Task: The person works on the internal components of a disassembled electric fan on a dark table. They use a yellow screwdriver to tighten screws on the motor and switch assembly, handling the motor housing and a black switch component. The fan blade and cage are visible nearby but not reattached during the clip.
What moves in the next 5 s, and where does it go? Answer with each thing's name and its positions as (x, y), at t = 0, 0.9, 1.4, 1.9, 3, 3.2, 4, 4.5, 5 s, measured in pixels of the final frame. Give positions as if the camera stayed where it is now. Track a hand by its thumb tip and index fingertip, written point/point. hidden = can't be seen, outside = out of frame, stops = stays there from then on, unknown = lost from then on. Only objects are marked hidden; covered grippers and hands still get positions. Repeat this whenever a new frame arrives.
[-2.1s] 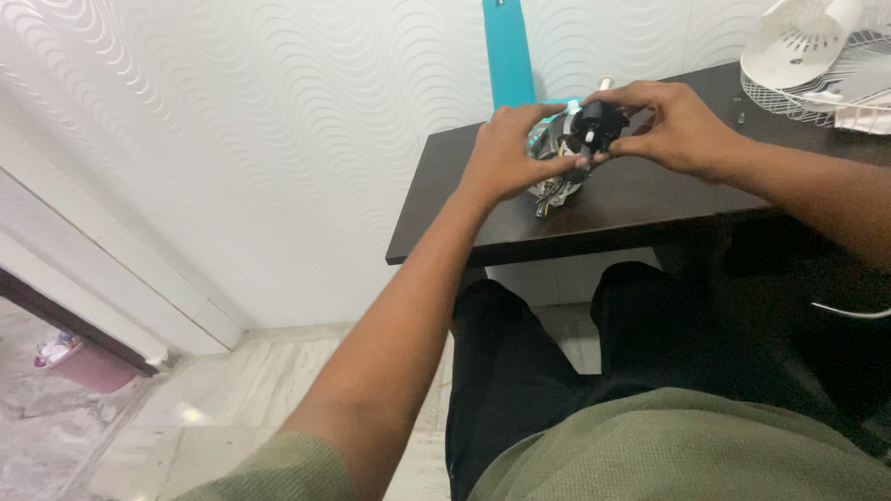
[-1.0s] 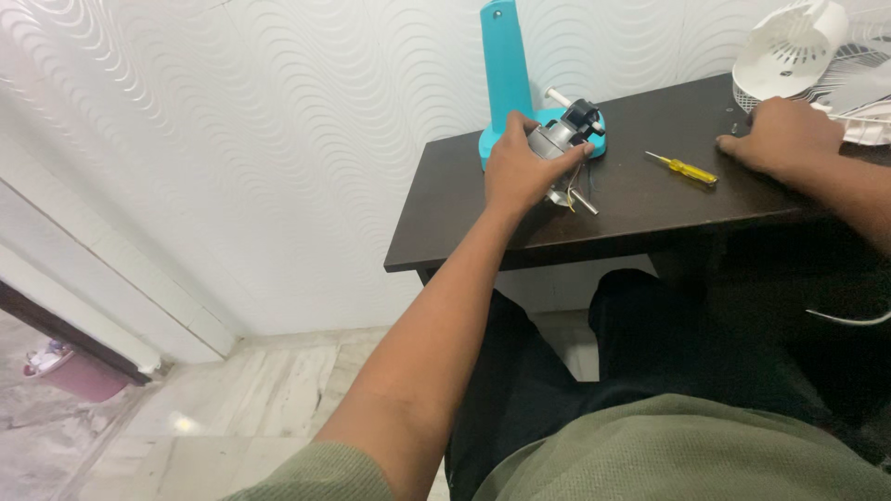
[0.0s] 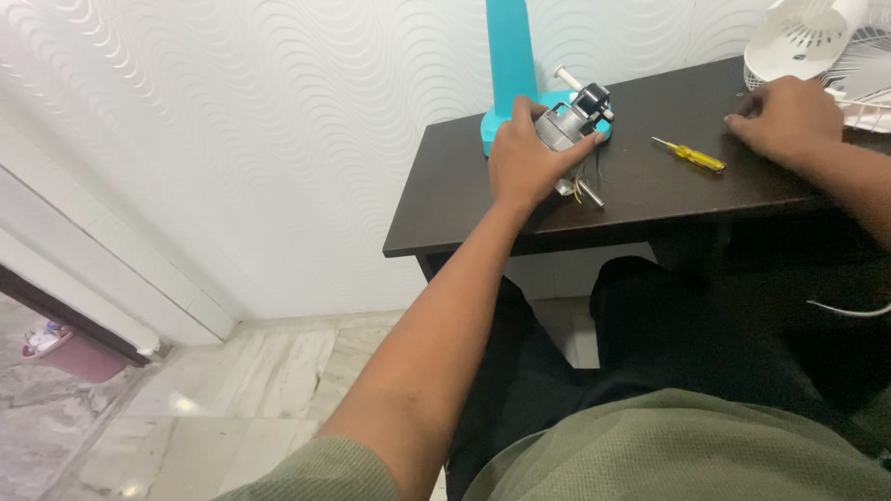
fan motor assembly with black gearbox and white vented cover: (565, 132) (558, 133) (548, 154) (529, 138) (533, 141) (533, 142) (527, 142) (518, 141) (513, 142)
yellow screwdriver: (693, 156) (693, 156) (693, 156) (693, 156) (693, 156) (693, 156) (693, 156) (688, 155) (588, 115)
small metal screw: hidden hidden hidden (705, 122) (558, 144) (558, 147) (556, 144) hidden hidden
left hand: (602, 141)/(541, 118) (593, 153)/(526, 111) (585, 177)/(537, 128) (574, 138)/(513, 114) (572, 157)/(512, 117) (568, 157)/(514, 115) (571, 156)/(504, 117) (571, 153)/(495, 120) (563, 149)/(488, 123)
right hand: (732, 123)/(753, 120) (718, 119)/(736, 118) (714, 120)/(734, 118) (712, 124)/(724, 116) (563, 150)/(563, 139) (567, 156)/(565, 145) (578, 157)/(572, 140) (694, 162)/(703, 156) (617, 124)/(598, 105)

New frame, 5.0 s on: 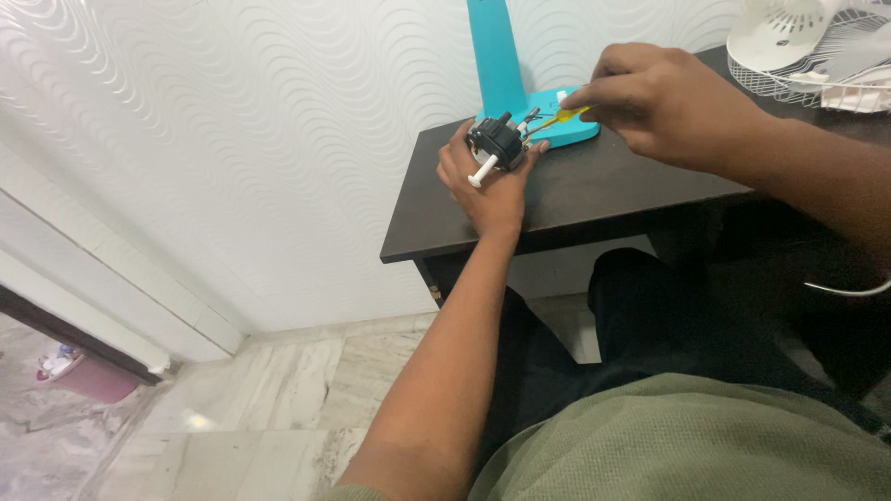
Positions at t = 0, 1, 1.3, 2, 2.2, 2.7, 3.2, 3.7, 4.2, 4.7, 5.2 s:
fan motor assembly with black gearbox and white vented cover: (498, 143) (499, 142) (525, 145) (537, 141) (534, 143) (542, 147) (547, 155) (544, 161) stops
yellow screwdriver: (571, 113) (559, 123) (580, 132) (628, 88) (631, 87) (640, 110) (644, 139) (644, 148) (643, 157) stops
left hand: (548, 148)/(473, 126) (551, 147)/(476, 122) (561, 166)/(506, 117) (561, 157)/(551, 108) (555, 162)/(547, 126) (558, 167)/(555, 141) (553, 178)/(555, 155) (550, 184)/(543, 168) (549, 186)/(542, 170) (549, 183)/(553, 162) (556, 174)/(573, 147)
right hand: (599, 120)/(579, 102) (579, 125)/(562, 106) (593, 124)/(597, 114) (640, 94)/(639, 75) (644, 93)/(648, 74) (652, 110)/(654, 101) (647, 140)/(651, 140) (641, 153)/(643, 144) (632, 166)/(633, 153) (632, 174)/(636, 160) (628, 176)/(634, 157)

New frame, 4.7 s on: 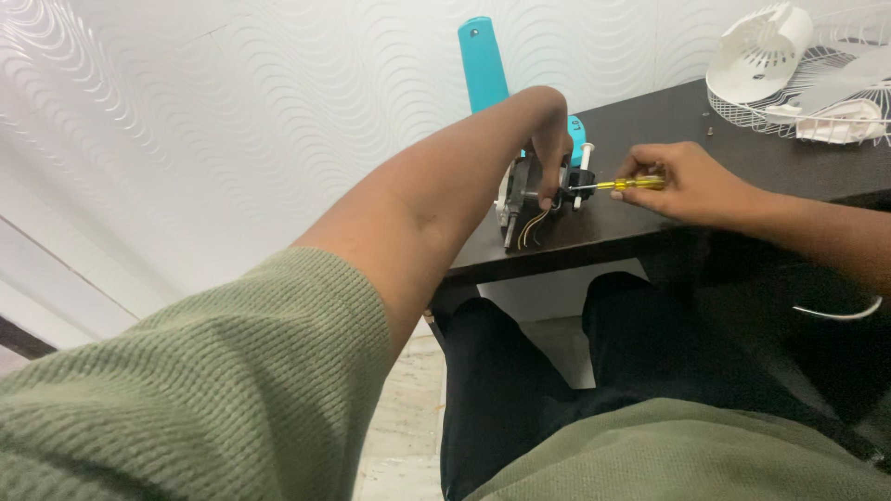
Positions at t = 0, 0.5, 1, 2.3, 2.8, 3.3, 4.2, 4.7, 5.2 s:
yellow screwdriver: (625, 184) (621, 186) (603, 183) (592, 168) (580, 178) (615, 171) (595, 176) (606, 173) (603, 177)
left hand: (539, 207)/(543, 186) (545, 198)/(562, 172) (561, 155)/(548, 157) (558, 156)/(550, 153) (562, 153)/(554, 149) (553, 155)/(546, 150) stops
right hand: (617, 199)/(621, 186) (614, 201)/(619, 183) (597, 179)/(605, 188) (597, 169)/(621, 170) (577, 183)/(594, 181) (604, 182)/(610, 174) (597, 181)/(617, 186) (592, 183)/(615, 180) (590, 185)/(604, 181)

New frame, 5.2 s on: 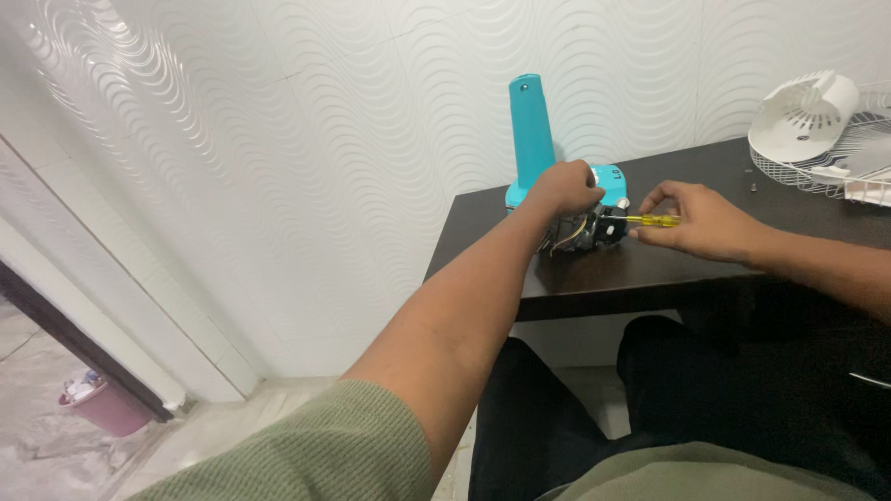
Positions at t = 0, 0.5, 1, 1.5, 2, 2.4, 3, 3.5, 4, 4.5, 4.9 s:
fan motor assembly with black gearbox and white vented cover: (579, 230) (579, 227) (580, 228) (574, 223) (586, 216) (587, 217) (596, 223) (595, 223) (595, 222) (588, 217) (574, 214)
yellow screwdriver: (647, 220) (651, 218) (639, 218) (651, 216) (646, 198) (620, 192) (635, 203) (633, 207) (631, 203) (631, 199) (699, 215)
left hand: (597, 195)/(588, 192) (600, 194)/(588, 190) (602, 192)/(589, 189) (593, 243)/(602, 204) (592, 244)/(597, 188) (603, 241)/(594, 181) (596, 248)/(607, 189) (594, 249)/(604, 190) (597, 248)/(602, 188) (597, 242)/(589, 181) (596, 229)/(569, 174)
right hand: (635, 227)/(648, 224) (635, 226)/(645, 223) (646, 212)/(640, 229) (645, 226)/(648, 223) (644, 216)/(638, 198) (648, 200)/(625, 184) (649, 217)/(639, 200) (644, 214)/(641, 200) (640, 207)/(641, 199) (634, 203)/(637, 194) (691, 221)/(691, 205)

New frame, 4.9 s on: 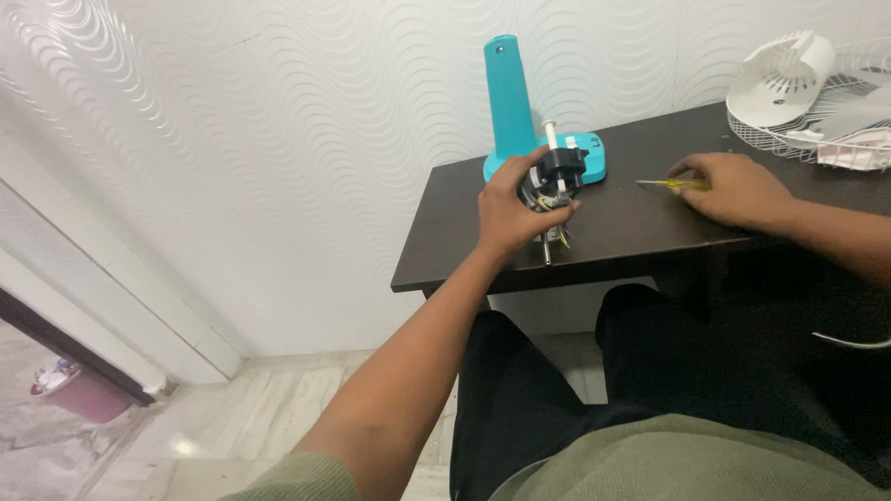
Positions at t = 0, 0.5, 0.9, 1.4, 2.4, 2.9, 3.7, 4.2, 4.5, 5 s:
fan motor assembly with black gearbox and white vented cover: (551, 189) (521, 183) (514, 187) (515, 187) (481, 194) (467, 198) (476, 192) (547, 164) (564, 149) (551, 192)
yellow screwdriver: (678, 184) (659, 186) (664, 175) (668, 173) (653, 178) (658, 179) (655, 188) stops
left hand: (575, 204)/(545, 147) (517, 171)/(512, 163) (504, 169)/(501, 168) (503, 166)/(499, 165) (448, 187)/(476, 175) (427, 203)/(461, 186) (435, 204)/(474, 174) (505, 180)/(557, 155) (535, 174)/(575, 194) (563, 246)/(549, 159)
right hand: (670, 190)/(670, 174) (660, 199)/(660, 179) (664, 189)/(670, 163) (668, 186)/(675, 162) (664, 179)/(669, 157) (647, 186)/(648, 165) (573, 214)/(582, 180) (534, 151)/(548, 160) (557, 168)/(584, 116) (564, 241)/(542, 124)

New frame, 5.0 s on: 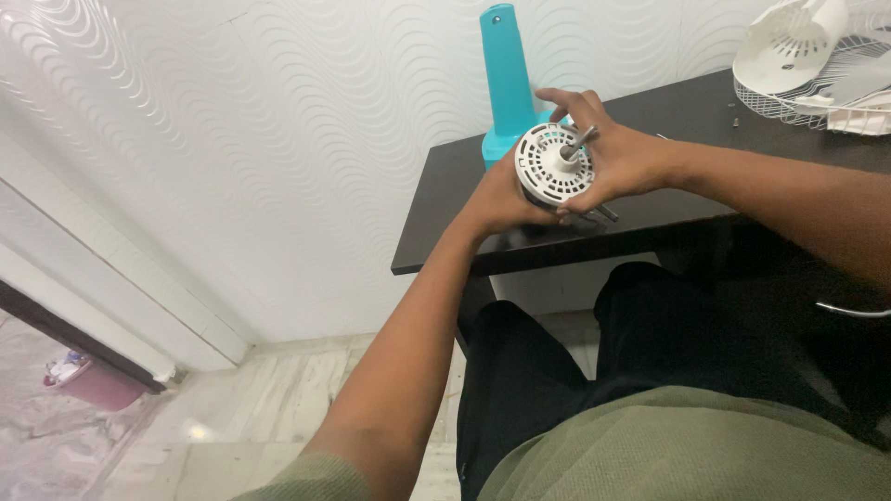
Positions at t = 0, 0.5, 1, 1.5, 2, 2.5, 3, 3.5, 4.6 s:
fan motor assembly with black gearbox and white vented cover: (554, 166) (524, 156) (524, 168) (538, 171) (538, 173) (537, 173) (539, 170) (537, 158) (546, 172)
small metal screw: (735, 122) hidden hidden hidden hidden hidden (701, 139) (645, 108) (553, 154)
left hand: (567, 222)/(552, 130) (544, 195)/(514, 142) (545, 196)/(510, 141) (551, 195)/(526, 140) (551, 197)/(525, 141) (549, 199)/(522, 140) (549, 196)/(521, 136) (549, 193)/(517, 146) (552, 192)/(527, 142)
right hand: (568, 217)/(543, 93) (638, 156)/(658, 113) (708, 141)/(719, 131) (733, 129)/(723, 127) (727, 135)/(714, 127) (728, 127)/(716, 118) (710, 141)/(715, 133) (657, 116)/(656, 106) (559, 154)/(561, 143)

